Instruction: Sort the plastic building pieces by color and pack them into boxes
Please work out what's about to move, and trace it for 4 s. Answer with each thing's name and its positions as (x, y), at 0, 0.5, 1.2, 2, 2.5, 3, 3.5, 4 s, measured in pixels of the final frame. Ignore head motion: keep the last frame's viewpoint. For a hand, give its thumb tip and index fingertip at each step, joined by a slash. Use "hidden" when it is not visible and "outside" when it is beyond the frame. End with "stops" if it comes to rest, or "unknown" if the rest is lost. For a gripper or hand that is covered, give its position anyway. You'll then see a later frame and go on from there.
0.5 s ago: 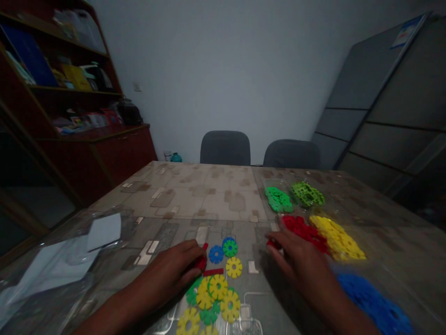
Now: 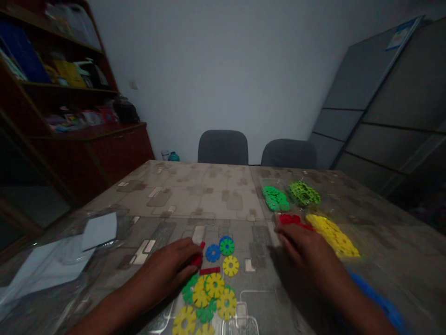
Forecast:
red plastic stick: (210, 271) (205, 272) (205, 267) (232, 239) hidden hidden hidden hidden
red plastic stick: (201, 248) (201, 248) (201, 248) (201, 248) (201, 248) (201, 248) (201, 248) (194, 261)
left hand: (196, 265)/(202, 265) (190, 276)/(198, 270) (203, 276)/(200, 275) (202, 265)/(206, 262) (191, 260)/(197, 254) (193, 269)/(198, 252) (172, 280)/(187, 262) (169, 282)/(177, 274)
right hand: (282, 237)/(271, 236) (219, 275)/(210, 275) (213, 274)/(208, 268) (241, 248)/(236, 250) (312, 214)/(304, 212) (250, 274)/(237, 262) (234, 268)/(231, 266) (202, 258)/(197, 260)

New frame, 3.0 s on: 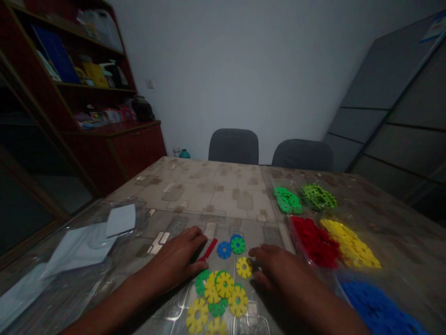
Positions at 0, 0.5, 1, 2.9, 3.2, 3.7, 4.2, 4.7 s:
yellow snowflake disc: (244, 267) (244, 267) (244, 267) (244, 267) (242, 271) (233, 284) (233, 290) (229, 296)
green snowflake disc: hidden (189, 260) hidden (183, 256) (184, 261) (188, 262) (190, 262) (197, 266)
left hand: (204, 264)/(209, 247) (185, 272)/(199, 256) (182, 273)/(189, 266) (166, 271)/(183, 252) (173, 272)/(183, 255) (177, 272)/(190, 257) (179, 271)/(192, 262) (195, 270)/(200, 270)
right hand: (262, 274)/(248, 261) (244, 266)/(241, 264) (213, 254)/(208, 255) (277, 259)/(266, 250) (248, 283)/(241, 272) (238, 294)/(225, 280) (237, 297)/(230, 284) (232, 311)/(224, 285)

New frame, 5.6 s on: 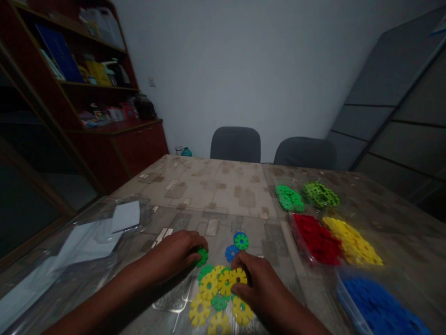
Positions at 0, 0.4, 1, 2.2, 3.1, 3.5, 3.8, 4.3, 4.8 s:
yellow snowflake disc: (238, 279) (236, 279) (243, 304) hidden hidden hidden hidden hidden hidden
yellow snowflake disc: (226, 282) (226, 282) (226, 282) (226, 282) (232, 278) (246, 272) (235, 321) (221, 325) hidden
yellow snowflake disc: (208, 288) (208, 288) (209, 288) (214, 279) (220, 281) (223, 287) (220, 294) (208, 303) (202, 312)
left hand: (198, 258)/(207, 258) (198, 264)/(210, 254) (197, 303)/(211, 282) (181, 299)/(201, 282) (206, 309)/(225, 274) (218, 306)/(227, 278) (212, 291)/(216, 284) (194, 328)/(217, 295) (193, 330)/(206, 302)
right hand: (241, 291)/(233, 276) (239, 285)/(233, 281) (253, 325)/(240, 295) (366, 221)/(364, 227) (236, 298)/(230, 272) (255, 292)/(244, 271) (245, 324)/(231, 322) (230, 326)/(221, 318) (226, 330)/(221, 333)

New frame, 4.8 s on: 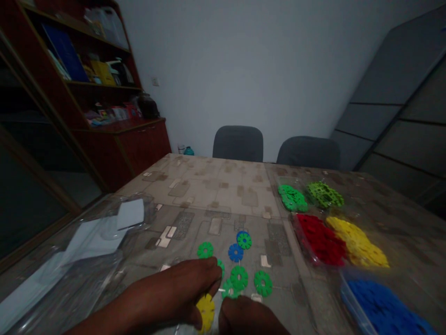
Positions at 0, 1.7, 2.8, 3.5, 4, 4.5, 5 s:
green snowflake disc: (205, 251) (205, 251) (217, 269) (225, 275) (257, 246) (303, 185) hidden
green snowflake disc: (219, 269) (219, 269) (214, 281) (228, 279) (259, 247) (303, 185) hidden
green snowflake disc: (239, 278) (239, 278) (237, 277) (235, 278) (262, 247) (304, 185) hidden
green snowflake disc: (263, 283) (263, 283) (241, 287) (238, 278) (265, 248) (306, 185) hidden
green snowflake disc: (231, 290) (231, 290) (231, 290) (231, 290) (231, 290) (227, 304) (223, 299)
left hand: (197, 326)/(210, 300) (189, 266)/(204, 248) (203, 284)/(217, 271) (216, 282)/(217, 274) (222, 290)/(231, 273) (228, 324)/(241, 302) (217, 322)/(231, 291)
right hand: (229, 328)/(224, 330) (305, 238)/(297, 234) (243, 300)/(232, 270) (239, 297)/(233, 274) (263, 254)/(260, 253) (302, 183)/(306, 185) (257, 247)/(248, 238)

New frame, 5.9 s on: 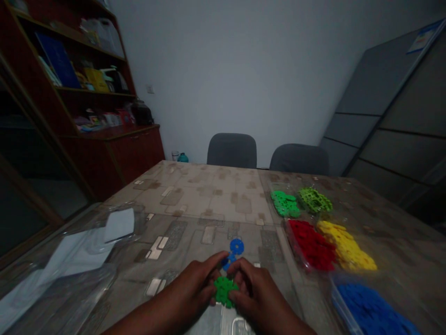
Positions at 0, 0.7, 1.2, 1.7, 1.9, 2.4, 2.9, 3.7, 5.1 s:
green snowflake disc: (223, 290) (289, 194) hidden hidden hidden hidden hidden hidden hidden
small green snowflake disc: (227, 291) (291, 193) hidden hidden hidden hidden hidden hidden hidden
blue snowflake disc: (236, 247) (236, 247) (236, 246) (242, 246) (230, 266) (232, 272) (230, 276) (377, 282) hidden
blue snowflake disc: (229, 262) (229, 262) (229, 262) (229, 262) (229, 262) (233, 277) (235, 279) (394, 288) hidden
clear box of blue pieces: (368, 308) (368, 308) (368, 308) (368, 308) (368, 308) (368, 308) (368, 308) (368, 308) (331, 326)
left hand: (213, 292)/(229, 257) (215, 292)/(227, 270) (215, 277)/(231, 261) (213, 276)/(228, 270) (208, 265)/(218, 262) (206, 267)/(216, 266) (207, 268)/(217, 266) (207, 268)/(216, 263) (248, 333)/(258, 294)
right hand: (236, 302)/(228, 285) (289, 186)/(294, 191) (244, 255)/(237, 244) (243, 255)/(238, 242) (232, 278)/(227, 258) (232, 286)/(229, 261) (231, 296)/(226, 270) (373, 287)/(357, 274) (376, 318)/(372, 308)

